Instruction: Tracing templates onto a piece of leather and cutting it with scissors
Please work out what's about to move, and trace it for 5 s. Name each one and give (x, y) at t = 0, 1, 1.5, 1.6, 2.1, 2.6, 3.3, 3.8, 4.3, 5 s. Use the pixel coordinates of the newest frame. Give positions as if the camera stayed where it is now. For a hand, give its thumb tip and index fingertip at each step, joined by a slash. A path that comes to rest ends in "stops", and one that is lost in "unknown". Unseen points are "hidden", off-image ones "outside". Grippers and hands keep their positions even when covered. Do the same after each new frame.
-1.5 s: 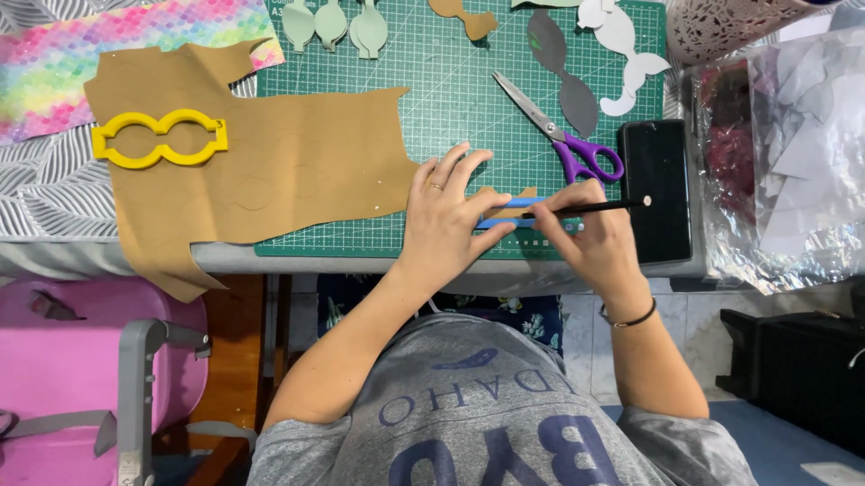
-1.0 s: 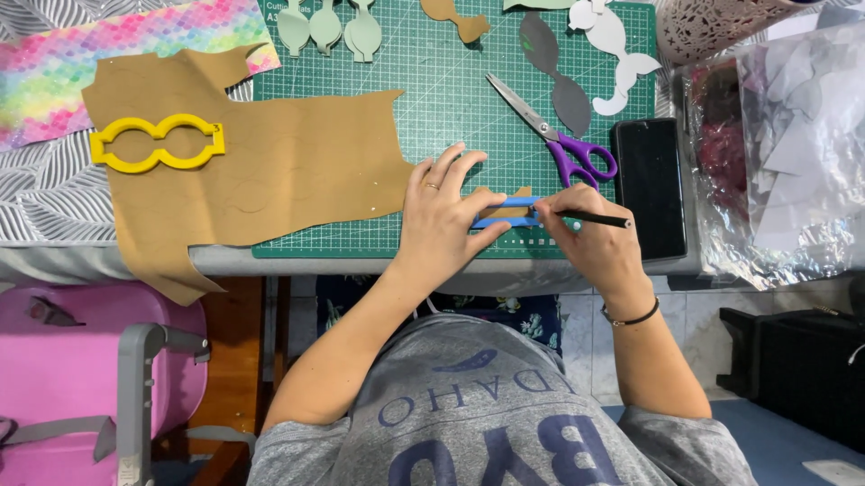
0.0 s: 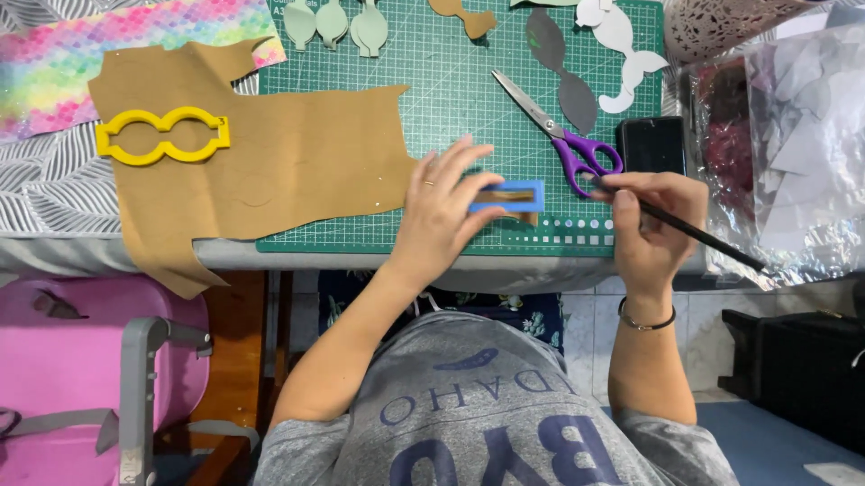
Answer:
blue rectangular template: (507, 197) (470, 208) stops
black pencil: (680, 225) (540, 212) (544, 212) (543, 213) (543, 212) (543, 213) (544, 213) (543, 213) (587, 225) (547, 214)
left hand: (506, 207)/(497, 179) (473, 219)/(463, 193) (466, 222)/(449, 196) (466, 222)/(449, 196) (465, 223)/(448, 196) (465, 222)/(447, 195) (466, 221)/(449, 196) (477, 222)/(463, 195) stops
right hand: (618, 186)/(632, 181) (492, 217)/(493, 193) (494, 221)/(493, 196) (494, 221)/(493, 196) (492, 220)/(492, 195) (492, 221)/(492, 196) (493, 219)/(493, 195) (492, 220)/(492, 195) (587, 202)/(549, 209) (495, 207)/(519, 207)

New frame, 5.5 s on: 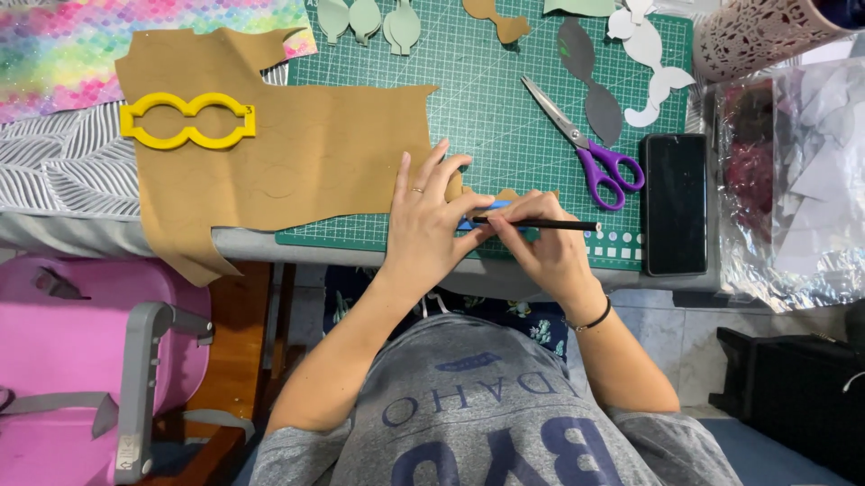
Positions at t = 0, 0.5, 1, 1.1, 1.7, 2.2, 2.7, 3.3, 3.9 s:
blue rectangular template: (487, 213) (498, 217) (497, 221) (497, 214) (467, 177) (530, 150) (508, 146) stops
black pencil: (535, 223) (584, 220) (608, 228) (647, 231) (666, 256) (597, 123) stops
purple-handled scissors: (582, 143) (582, 143) (582, 143) (582, 143) (582, 143) (582, 143) (585, 141) (568, 163) (620, 204)
small tan leather piece: (507, 200) (507, 200) (507, 200) (507, 200) (507, 200) (507, 200) (521, 207) (536, 220) (536, 179)
left hand: (497, 225)/(489, 201) (499, 224)/(489, 201) (502, 227)/(491, 201) (497, 221)/(488, 195) (459, 198)/(433, 160) (508, 160)/(505, 129) (485, 212)/(490, 181) (529, 229)/(504, 224) (540, 222)/(524, 211)
right hand: (489, 219)/(509, 217) (533, 213)/(553, 214) (552, 203)/(570, 203) (608, 201)/(624, 198) (639, 209)/(662, 214) (604, 150)/(615, 138) (616, 196)/(613, 169) (630, 195)/(606, 154) (568, 234)/(565, 227)

